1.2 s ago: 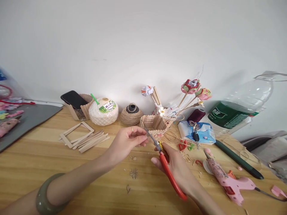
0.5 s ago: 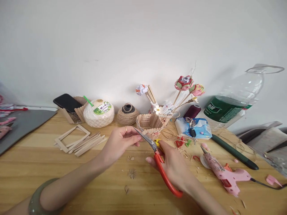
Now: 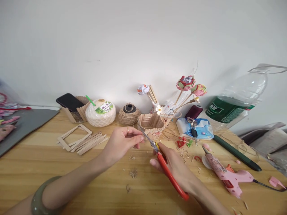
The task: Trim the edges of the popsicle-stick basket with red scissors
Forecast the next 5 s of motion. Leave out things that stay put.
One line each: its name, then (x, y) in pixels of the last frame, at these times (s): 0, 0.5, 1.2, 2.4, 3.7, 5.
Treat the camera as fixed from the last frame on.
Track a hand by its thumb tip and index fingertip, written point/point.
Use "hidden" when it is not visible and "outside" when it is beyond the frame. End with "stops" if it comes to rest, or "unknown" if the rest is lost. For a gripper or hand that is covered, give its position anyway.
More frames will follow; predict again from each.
red-handled scissors: (162, 161) (163, 161) (162, 160) (162, 165) (168, 163) (160, 150)
small wooden popsicle stick piece: (143, 137) (143, 137) (143, 137) (143, 142) (138, 158) (131, 138)
left hand: (144, 136)/(144, 139) (144, 137)/(143, 140) (144, 136)/(143, 141) (146, 141)/(143, 145) (147, 151)/(145, 154) (135, 135)/(137, 129)
right hand: (147, 158)/(158, 160) (147, 159)/(159, 163) (147, 159)/(155, 164) (147, 162)/(157, 165) (149, 163)/(165, 173) (146, 147)/(153, 156)

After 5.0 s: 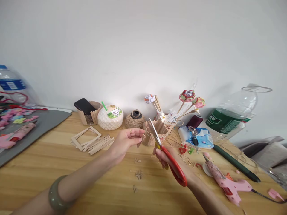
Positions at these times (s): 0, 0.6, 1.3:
red-handled scissors: (165, 152) (163, 157) (163, 159)
small wooden popsicle stick piece: (140, 141) (148, 143) (150, 146)
left hand: (144, 139)/(145, 133) (150, 140)/(148, 138) (153, 142)/(148, 142)
right hand: (154, 149)/(159, 158) (152, 155)/(150, 155) (153, 159)/(146, 150)

